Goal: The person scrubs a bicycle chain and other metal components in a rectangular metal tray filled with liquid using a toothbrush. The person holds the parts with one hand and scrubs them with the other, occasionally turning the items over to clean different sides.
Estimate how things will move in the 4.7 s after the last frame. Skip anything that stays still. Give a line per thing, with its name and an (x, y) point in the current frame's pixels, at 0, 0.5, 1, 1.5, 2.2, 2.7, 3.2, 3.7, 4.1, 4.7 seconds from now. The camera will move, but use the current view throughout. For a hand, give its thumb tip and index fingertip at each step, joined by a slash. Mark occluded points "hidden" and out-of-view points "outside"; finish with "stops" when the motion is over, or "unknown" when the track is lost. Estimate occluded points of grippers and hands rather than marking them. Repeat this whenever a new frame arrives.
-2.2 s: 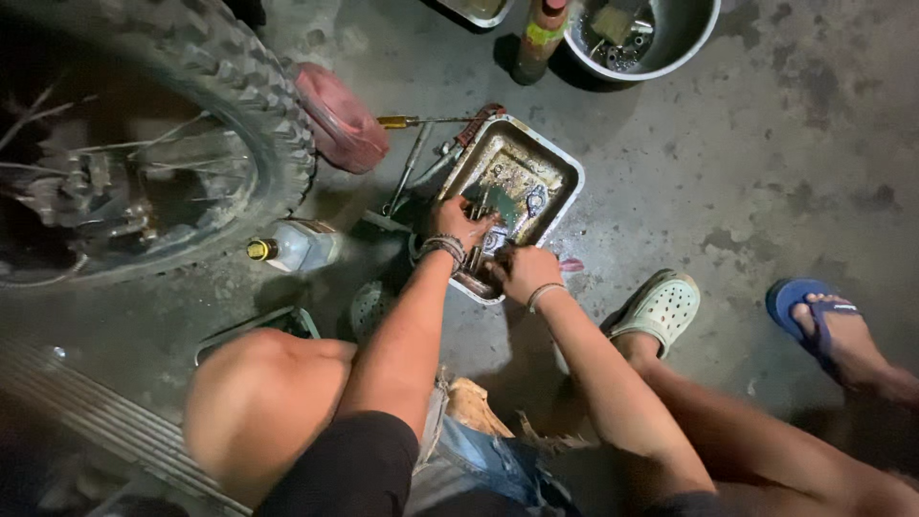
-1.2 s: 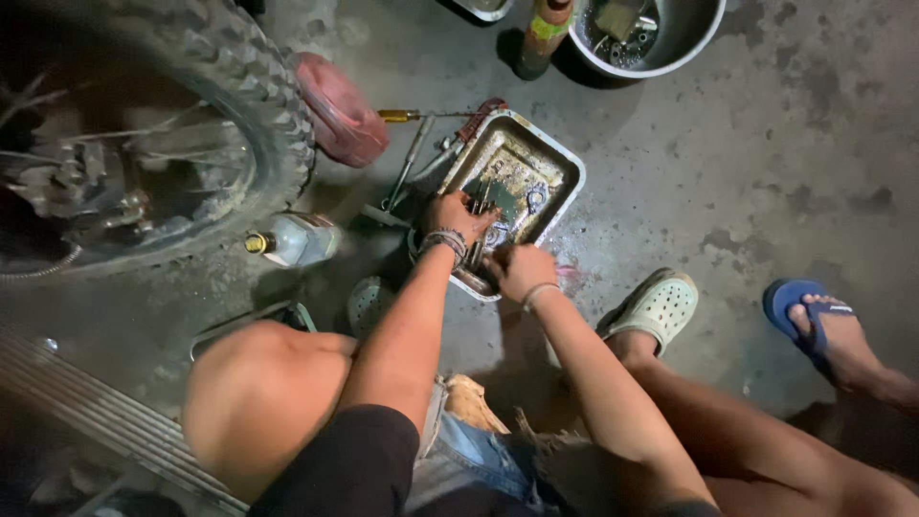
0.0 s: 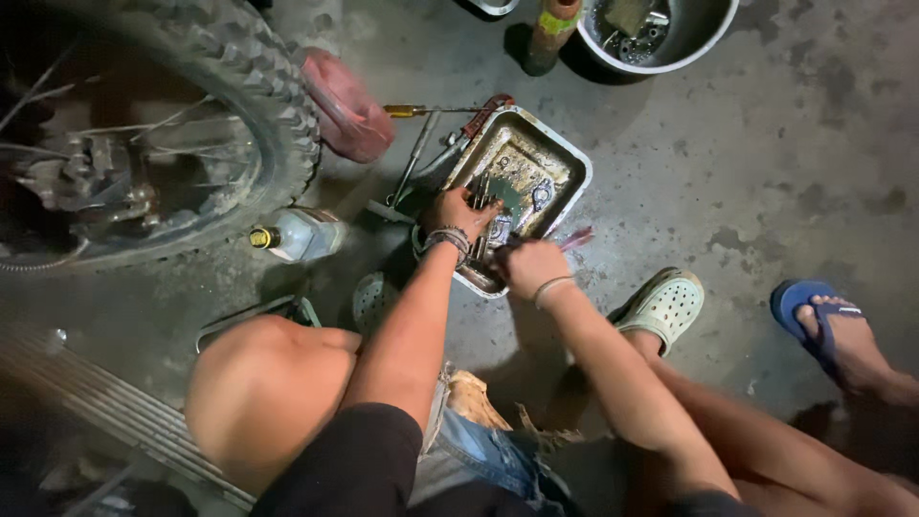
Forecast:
pink-handled toothbrush: (554, 247) (565, 250) (552, 256) (552, 245) (544, 239) hidden hidden hidden (534, 236) (538, 249)
right hand: (500, 276)/(517, 273) (510, 270)/(525, 265) (499, 262)/(515, 266) (502, 248)/(516, 252) (514, 236)/(527, 249) (509, 204)/(518, 208) (516, 228)/(511, 215) (521, 231)/(512, 228) (503, 220)/(520, 236) (501, 244)/(513, 255)

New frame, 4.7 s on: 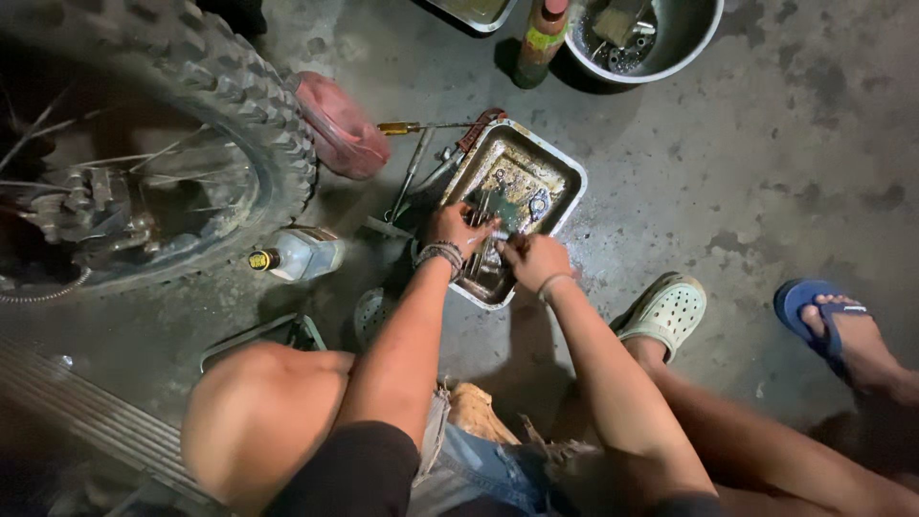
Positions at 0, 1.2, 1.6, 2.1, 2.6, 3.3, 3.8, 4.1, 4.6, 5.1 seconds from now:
pink-handled toothbrush: (538, 258) (519, 261) (523, 273) (514, 273) (514, 282) (509, 275) (511, 263) (513, 272) (509, 271) (506, 280)

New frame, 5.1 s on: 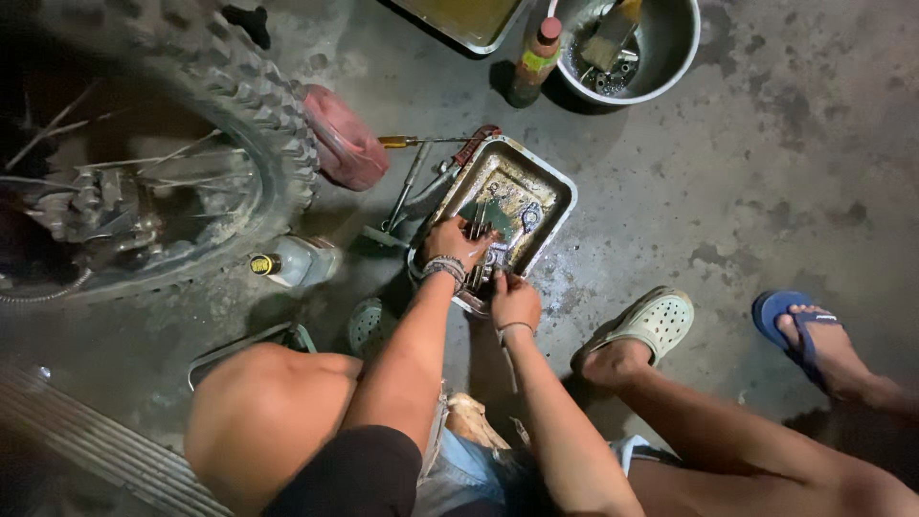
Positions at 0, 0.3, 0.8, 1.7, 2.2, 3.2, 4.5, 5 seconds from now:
pink-handled toothbrush: (501, 290) (503, 284) (509, 267) (505, 265) (499, 275) (524, 256) (537, 217) (537, 217)
right hand: (497, 274)/(499, 284) (494, 265)/(499, 275) (510, 243)/(511, 256) (502, 246)/(502, 256) (496, 261)/(496, 270) (527, 244)/(530, 254) (525, 261)/(530, 251) (525, 251)/(526, 241)

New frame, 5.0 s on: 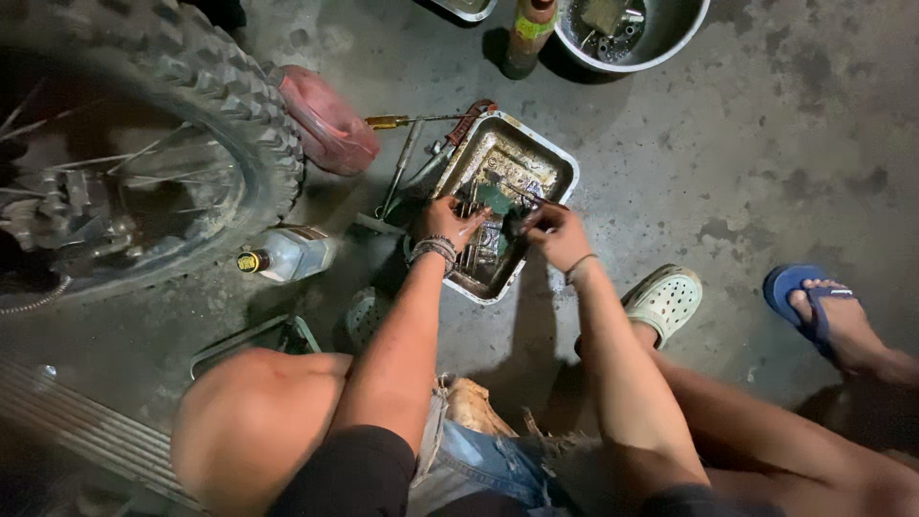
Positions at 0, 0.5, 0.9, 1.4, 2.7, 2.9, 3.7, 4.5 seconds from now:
small dark scouring pad: (517, 224) (502, 247) (524, 262) (507, 232) (504, 279) (519, 264) (506, 257) (512, 242)
right hand: (524, 236)/(524, 225) (492, 254)/(501, 248) (514, 266)/(521, 260) (505, 238)/(506, 229) (496, 282)/(506, 279) (504, 260)/(512, 255) (496, 255)/(507, 254) (497, 244)/(506, 241)

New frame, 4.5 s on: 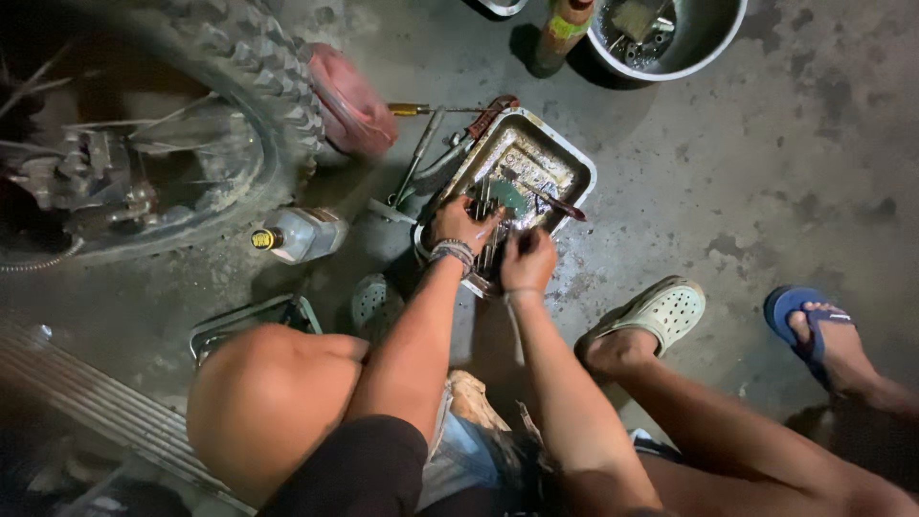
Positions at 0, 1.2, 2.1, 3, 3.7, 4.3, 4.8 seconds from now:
right hand: (508, 241)/(518, 239) (510, 249)/(522, 246) (516, 235)/(525, 235) (513, 232)/(520, 230) (511, 230)/(520, 230) (508, 245)/(516, 247) (519, 225)/(527, 226)

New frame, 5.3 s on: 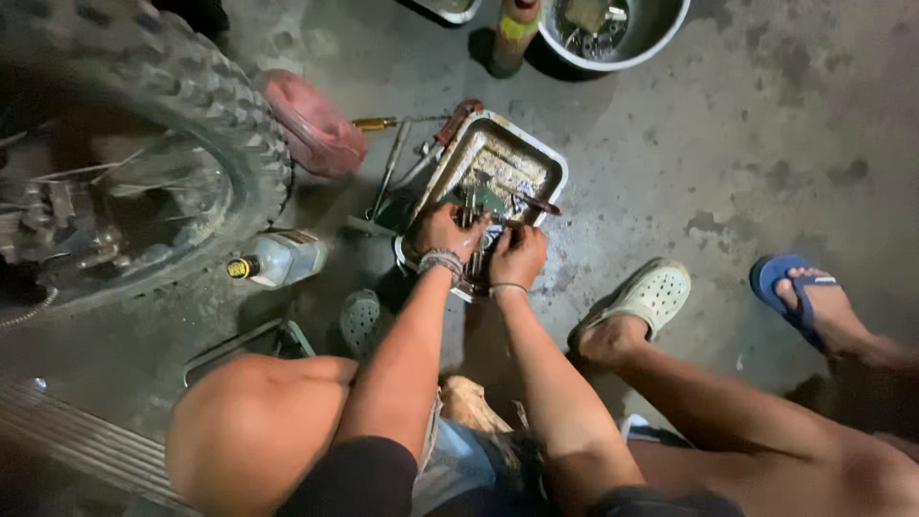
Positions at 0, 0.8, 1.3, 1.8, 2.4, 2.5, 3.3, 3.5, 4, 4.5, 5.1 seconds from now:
small dark scouring pad: (513, 237) (503, 251) (501, 264) (503, 278) (505, 269) (506, 270) (500, 271) (506, 273) (503, 271) (502, 265) (505, 239)
right hand: (507, 231)/(512, 231) (498, 247)/(503, 248) (495, 256)/(503, 262) (497, 273)/(500, 278) (509, 262)/(520, 272) (498, 263)/(511, 272) (498, 262)/(505, 262) (505, 265)/(515, 272) (492, 259)/(503, 263) (492, 259)/(501, 261) (498, 243)/(507, 239)

